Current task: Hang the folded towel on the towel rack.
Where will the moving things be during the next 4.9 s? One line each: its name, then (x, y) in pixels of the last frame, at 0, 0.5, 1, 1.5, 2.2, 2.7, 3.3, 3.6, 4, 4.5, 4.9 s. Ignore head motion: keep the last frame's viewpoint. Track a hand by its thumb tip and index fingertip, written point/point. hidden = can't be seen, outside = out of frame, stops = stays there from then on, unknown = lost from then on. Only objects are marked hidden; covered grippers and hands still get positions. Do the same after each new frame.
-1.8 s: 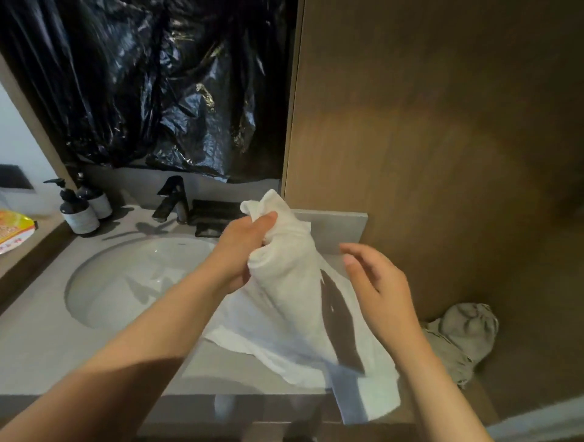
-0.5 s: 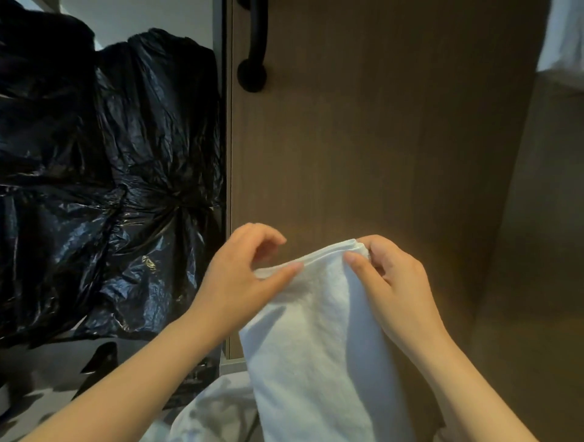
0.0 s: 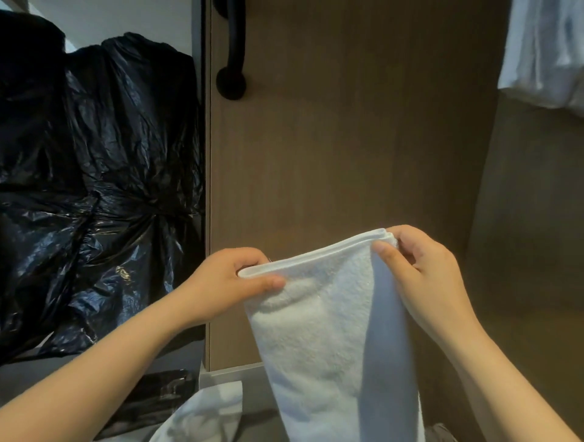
white terry towel: (336, 346) (351, 293) (372, 264) (344, 241) (505, 269) outside (491, 168) (490, 151) (508, 94) (471, 35) (430, 61)
left hand: (286, 279)/(271, 285) (315, 202)/(302, 214) (320, 165)/(329, 164) (309, 183)/(317, 131) (441, 191)/(469, 117) (525, 152)/(564, 75) (445, 122)/(470, 62) (446, 97)/(480, 33) (485, 8)/outside outside outside
right hand: (375, 240)/(372, 247) (419, 191)/(412, 206) (437, 168)/(439, 153) (400, 211)/(423, 139) outside outside (535, 130)/(559, 65) (527, 108)/(560, 38) (562, 25)/outside outside outside

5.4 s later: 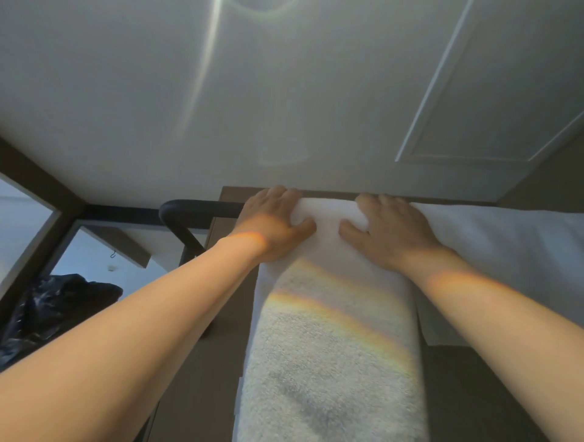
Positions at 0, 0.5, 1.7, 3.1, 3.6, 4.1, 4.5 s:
white terry towel: (333, 319) (341, 321) (343, 315) (342, 287) (339, 246) (338, 259) (339, 262)
left hand: (312, 214)/(301, 195) (295, 233)/(269, 220) (296, 203)/(269, 186) (311, 230)/(295, 226) (307, 194)/(289, 188) (303, 194)/(264, 196) (297, 235)/(271, 249)
right hand: (342, 223)/(364, 217) (339, 218)/(363, 214) (399, 212)/(417, 237) (420, 232)/(422, 231) (394, 197)/(409, 220) (386, 210)/(404, 211) (388, 245)/(400, 269)

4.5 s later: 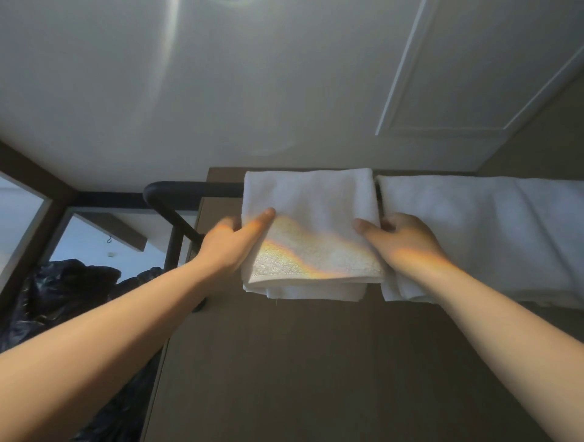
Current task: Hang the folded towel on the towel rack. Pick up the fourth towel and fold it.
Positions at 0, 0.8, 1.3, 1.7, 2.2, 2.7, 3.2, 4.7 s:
left hand: (271, 209)/(251, 224) (272, 255)/(272, 265) (275, 257)/(253, 254) (274, 225)/(259, 237) (274, 231)/(262, 235) (284, 230)/(272, 235) (286, 261)/(277, 266) unknown
right hand: (355, 215)/(367, 237) (356, 272)/(359, 283) (356, 281)/(358, 284) (352, 283)/(373, 261) (292, 196)/(307, 167) (297, 198)/(315, 177) (317, 248)/(327, 206) unknown

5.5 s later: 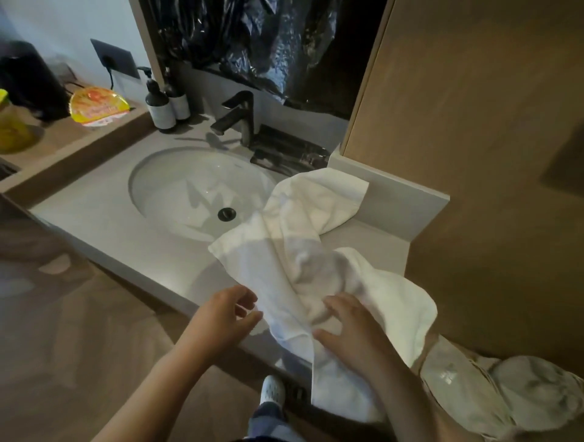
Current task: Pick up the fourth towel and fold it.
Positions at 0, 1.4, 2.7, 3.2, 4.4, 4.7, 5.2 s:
white smooth towel: (292, 264) (289, 214) (284, 193) (310, 173) (314, 212) (288, 201) (273, 191)
left hand: (262, 310)/(258, 298) (275, 249)/(284, 233) (270, 181)/(280, 178) (272, 132)/(279, 112) (266, 172)/(267, 177) (270, 158)/(267, 163) (259, 120)/(254, 129)
right hand: (311, 327)/(321, 293) (284, 273)/(302, 258) (316, 176)/(313, 179) (355, 102)/(351, 111) (386, 175)/(391, 167) (309, 185)/(318, 167) (314, 196)/(323, 214)

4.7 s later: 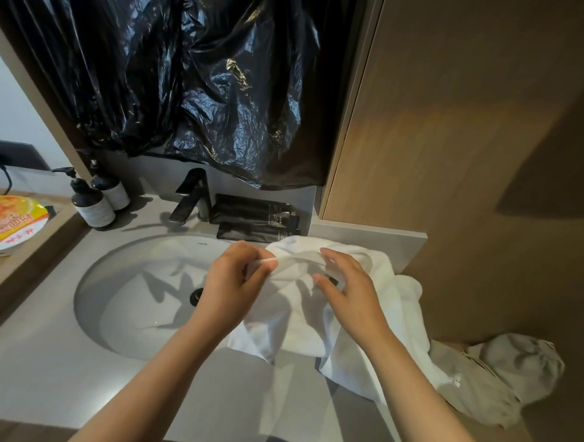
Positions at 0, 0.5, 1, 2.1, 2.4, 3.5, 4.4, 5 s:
white smooth towel: (310, 305) (294, 302) (324, 235) (326, 172) (353, 167) (336, 167) (376, 171) (357, 141)
left hand: (273, 261)/(271, 267) (256, 229)/(252, 240) (246, 121)/(243, 131) (248, 12)/(241, 16) outside outside outside/(378, 19) outside
right hand: (316, 272)/(317, 249) (323, 282)/(341, 301) (389, 126)/(393, 153) (412, 34)/(413, 66) outside/(419, 2) (501, 4)/(486, 64) outside/(465, 53) (490, 80)/(495, 121)

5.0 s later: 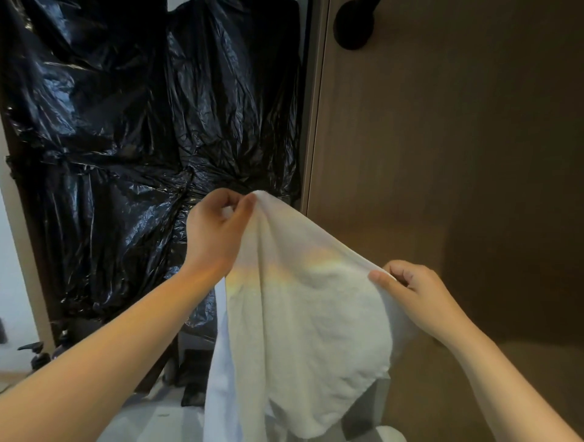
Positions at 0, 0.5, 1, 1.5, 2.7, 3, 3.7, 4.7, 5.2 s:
white smooth towel: (297, 319) (310, 321) (308, 428) outside outside outside outside (263, 438) (258, 417)
left hand: (246, 193)/(244, 213) (259, 209)/(257, 223) (280, 370)/(266, 344) (256, 429)/(263, 434) (267, 421)/(280, 418) (270, 425)/(282, 424) outside/(292, 432) (208, 317)/(219, 318) (191, 282)/(199, 277)
right hand: (371, 273)/(384, 295) (371, 244)/(372, 273) (347, 376)/(340, 382) (330, 406)/(318, 403) (297, 418)/(303, 425) (296, 419)/(301, 422) (296, 419)/(292, 430) (337, 409)/(348, 428) (345, 363)/(374, 385)

